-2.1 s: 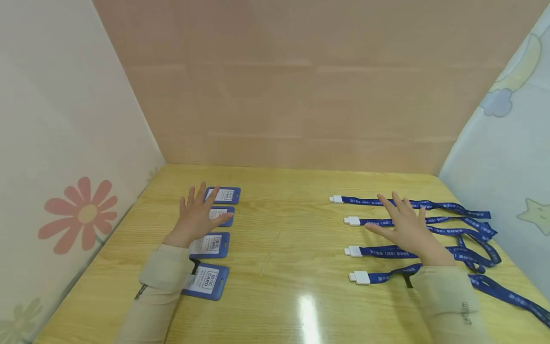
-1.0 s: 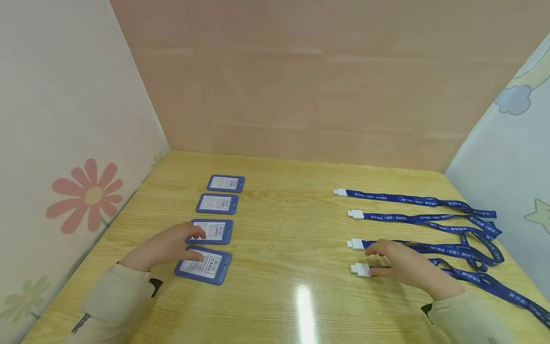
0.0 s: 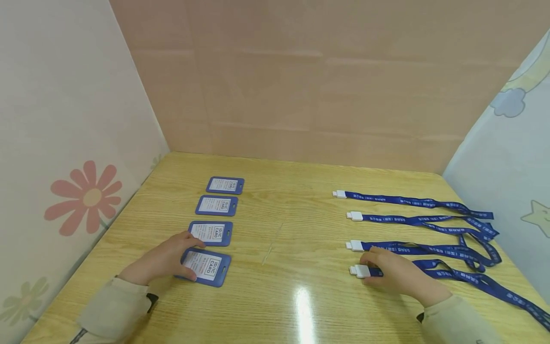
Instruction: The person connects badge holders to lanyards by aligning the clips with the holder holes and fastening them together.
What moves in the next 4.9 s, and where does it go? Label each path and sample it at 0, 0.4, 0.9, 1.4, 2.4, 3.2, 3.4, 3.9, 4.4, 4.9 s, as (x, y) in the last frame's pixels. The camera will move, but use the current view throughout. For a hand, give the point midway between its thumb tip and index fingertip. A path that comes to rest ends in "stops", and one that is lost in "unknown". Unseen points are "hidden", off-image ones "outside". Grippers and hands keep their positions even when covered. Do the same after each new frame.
blue lanyard with white clip: (457, 276) (457, 276) (456, 277) (451, 277) (442, 276) (438, 277) (436, 277) (430, 275) (424, 273) (420, 272)
right hand: (366, 280) (367, 279) (363, 271) (356, 269) (346, 267) (342, 264) (340, 265) (334, 266) (328, 265) (324, 267)

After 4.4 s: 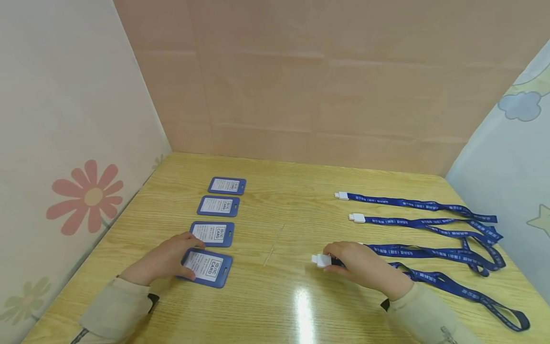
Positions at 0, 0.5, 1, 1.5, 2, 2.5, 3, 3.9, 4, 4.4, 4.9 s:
blue lanyard with white clip: (429, 277) (425, 276) (423, 275) (421, 275) (420, 276) (413, 275) (408, 275) (398, 273) (397, 273) (394, 273) (389, 273)
right hand: (330, 268) (327, 269) (324, 270) (323, 272) (321, 273) (316, 273) (310, 273) (300, 275) (299, 275) (297, 276) (292, 276)

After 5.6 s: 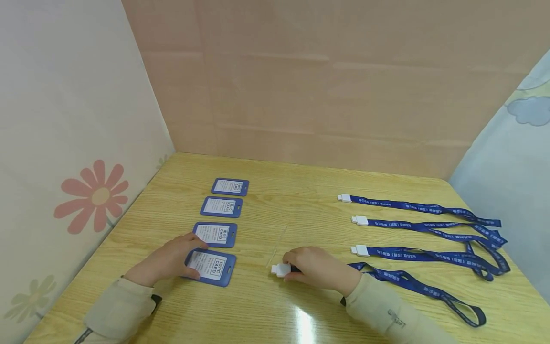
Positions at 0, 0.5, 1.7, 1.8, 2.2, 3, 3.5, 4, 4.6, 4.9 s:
blue lanyard with white clip: (387, 276) (382, 275) (369, 273) (367, 273) (362, 272) (352, 272) (349, 272) (346, 272) stops
right hand: (289, 279) (286, 280) (273, 281) (273, 281) (267, 280) (257, 281) (254, 280) (250, 280) stops

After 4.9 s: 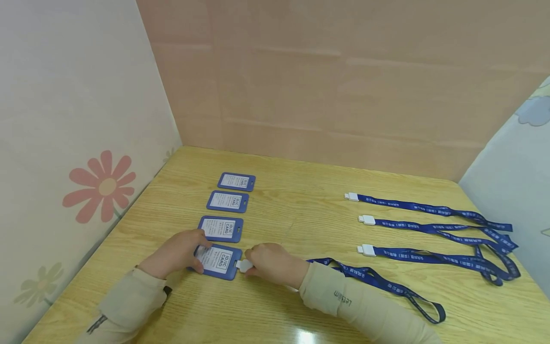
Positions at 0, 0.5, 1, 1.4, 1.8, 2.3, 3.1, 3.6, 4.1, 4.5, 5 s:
left hand: (208, 265) (207, 266) (208, 265) (208, 266) (208, 266) (207, 266) (207, 266) (215, 247) (218, 236) (215, 236) (213, 235)
right hand: (251, 275) (249, 275) (249, 273) (247, 273) (273, 262) (367, 249) (374, 259) (374, 256) (375, 254) (372, 250) (368, 245)

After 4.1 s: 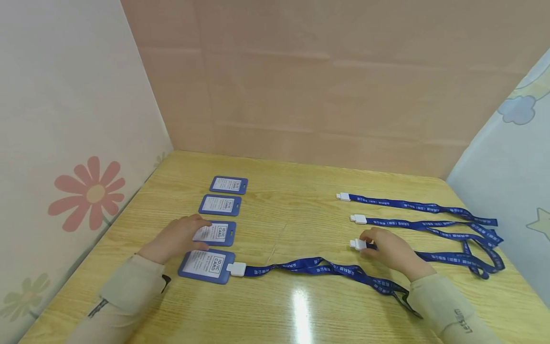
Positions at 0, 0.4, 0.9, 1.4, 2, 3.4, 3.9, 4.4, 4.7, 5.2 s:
blue lanyard with white clip: (443, 257) (441, 257) (437, 256) (431, 255) (421, 252) (396, 250) (385, 249) (375, 249) (370, 250) (364, 250)
right hand: (367, 252) (364, 249) (360, 244) (353, 243) (341, 240) (313, 237) (302, 240) (289, 240) (283, 240) (276, 240)

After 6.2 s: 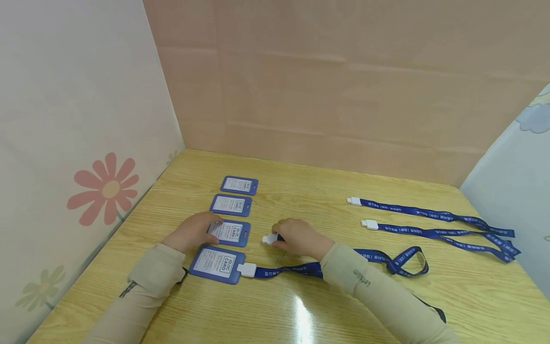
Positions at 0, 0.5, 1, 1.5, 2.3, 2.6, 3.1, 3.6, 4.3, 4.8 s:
blue lanyard with white clip: (370, 255) (364, 255) (361, 254) (361, 255) (359, 253) (357, 252) (355, 251) stops
right hand: (277, 246) (268, 241) (264, 240) (264, 242) (263, 243) (261, 242) stops

